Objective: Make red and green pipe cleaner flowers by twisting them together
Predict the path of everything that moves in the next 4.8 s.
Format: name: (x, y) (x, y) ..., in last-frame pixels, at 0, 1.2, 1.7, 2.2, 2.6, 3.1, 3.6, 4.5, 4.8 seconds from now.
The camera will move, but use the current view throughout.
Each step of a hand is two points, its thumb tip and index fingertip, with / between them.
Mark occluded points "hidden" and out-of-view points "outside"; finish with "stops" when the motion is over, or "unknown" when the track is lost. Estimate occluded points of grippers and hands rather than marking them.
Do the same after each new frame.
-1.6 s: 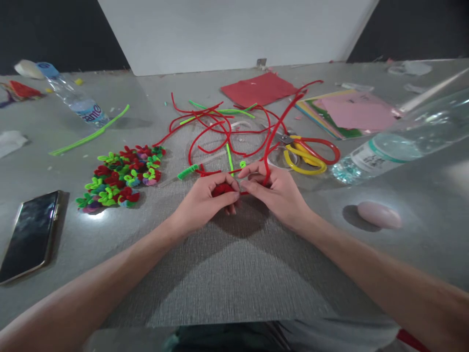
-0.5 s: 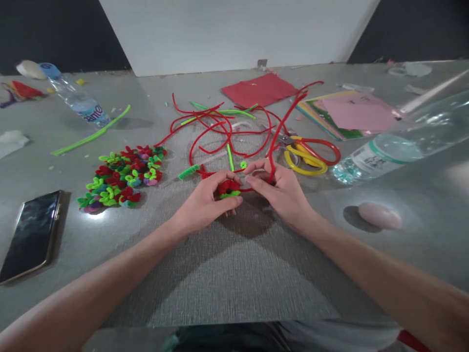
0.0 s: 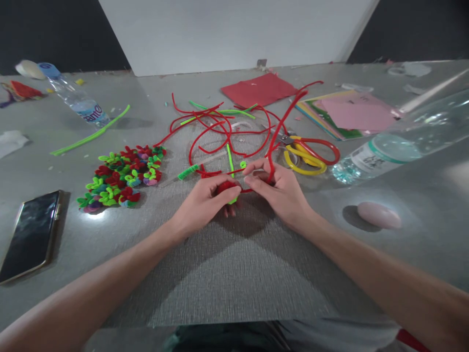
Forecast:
red and green pipe cleaner flower with long red tail: (229, 187) (240, 184) (237, 187) (239, 184) (238, 185) (238, 184) (239, 185) (239, 185) (237, 181)
left hand: (242, 189)/(240, 199) (238, 185)/(238, 186) (238, 189)/(238, 189) (241, 188)/(238, 192) (242, 185)/(238, 192) (240, 189)/(239, 187) (238, 185)/(238, 186) (240, 185)/(237, 173) (236, 180)/(228, 172)
right hand: (244, 178)/(245, 176) (240, 183)/(239, 182) (238, 185)/(237, 185) (240, 184)/(239, 181) (238, 188)/(239, 185) (240, 185)/(240, 181) (243, 185)/(243, 185) (242, 184)/(243, 180) (245, 177)/(251, 187)

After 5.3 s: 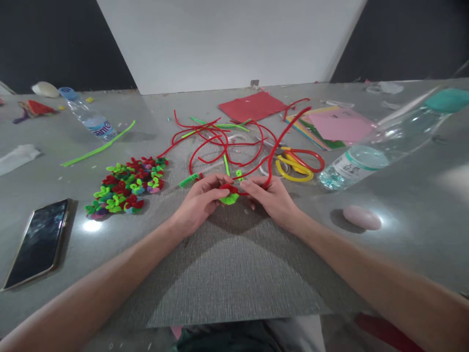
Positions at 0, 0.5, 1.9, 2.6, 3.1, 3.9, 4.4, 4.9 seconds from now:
left hand: (231, 190)/(230, 184) (232, 200)/(233, 194) (231, 197)/(234, 202) (233, 198)/(234, 203) (233, 198)/(233, 197) (234, 201)/(236, 201) (236, 199)/(236, 199) (234, 200)/(234, 197)
right hand: (239, 182)/(247, 201) (233, 193)/(236, 199) (235, 196)/(239, 199) (237, 199)/(243, 200) (239, 198)/(244, 200) (238, 198)/(241, 201) (240, 199)/(241, 200) (240, 199)/(245, 197)

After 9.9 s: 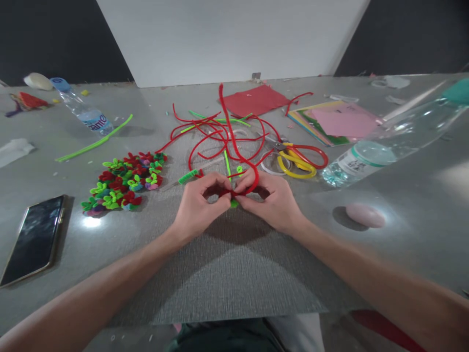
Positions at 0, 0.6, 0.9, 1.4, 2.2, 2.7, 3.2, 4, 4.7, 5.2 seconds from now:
red and green pipe cleaner flower with long red tail: (234, 196) (235, 196) (235, 198) (235, 201) (234, 199) (234, 198) (235, 203) (223, 190) stops
left hand: (228, 196)/(231, 193) (229, 198)/(232, 194) (231, 198)/(231, 197) (235, 198)/(233, 196) (240, 195)/(238, 194) (245, 199)/(240, 195) (241, 198)/(243, 200) (242, 194)/(235, 193) (233, 186)/(232, 189) (235, 187)/(233, 188)
right hand: (235, 198)/(238, 199) (238, 198)/(239, 199) (236, 199)/(241, 202) (240, 201)/(242, 201) (243, 178)/(240, 193) (242, 178)/(239, 191) (241, 181)/(237, 194) (244, 176)/(242, 189) (251, 168)/(251, 182) (252, 168)/(251, 183)

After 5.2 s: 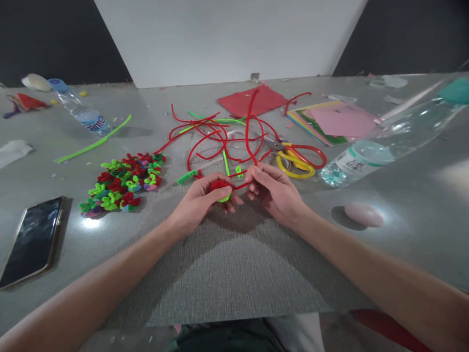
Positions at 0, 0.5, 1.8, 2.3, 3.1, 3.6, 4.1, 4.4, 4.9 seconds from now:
red and green pipe cleaner flower with long red tail: (222, 188) (225, 191) (230, 194) (234, 193) (232, 194) (231, 192) (232, 193) (232, 195) (232, 197)
left hand: (234, 187)/(232, 189) (235, 185)/(231, 195) (238, 187)/(229, 195) (235, 191)/(234, 197) (229, 197)/(232, 201) (229, 195)/(232, 198) (234, 192)/(232, 199) (232, 194)/(230, 200) (230, 196)/(225, 203)
right hand: (251, 168)/(250, 183) (252, 167)/(251, 182) (235, 194)/(238, 194) (240, 191)/(242, 193) (243, 195)/(241, 198) (236, 191)/(238, 196) (238, 197)/(234, 197) stops

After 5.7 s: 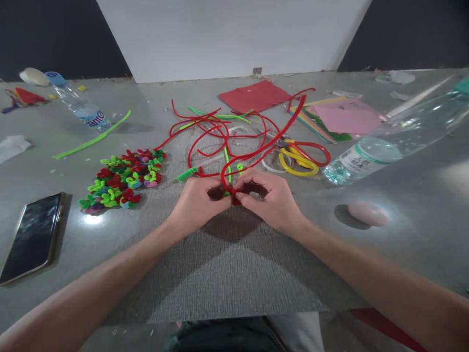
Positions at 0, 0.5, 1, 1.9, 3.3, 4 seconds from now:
red and green pipe cleaner flower with long red tail: (233, 196) (234, 193) (233, 193) (221, 185) (235, 191) (235, 186)
left hand: (229, 198)/(231, 201) (234, 189)/(233, 198) (236, 188)/(229, 199) (239, 189)/(235, 180) (237, 190)/(233, 181) (239, 193)/(234, 176)
right hand: (240, 196)/(236, 195) (240, 191)/(238, 191) (242, 183)/(238, 178) (244, 182)/(246, 189) (237, 179)/(239, 189) (231, 187)/(238, 195)

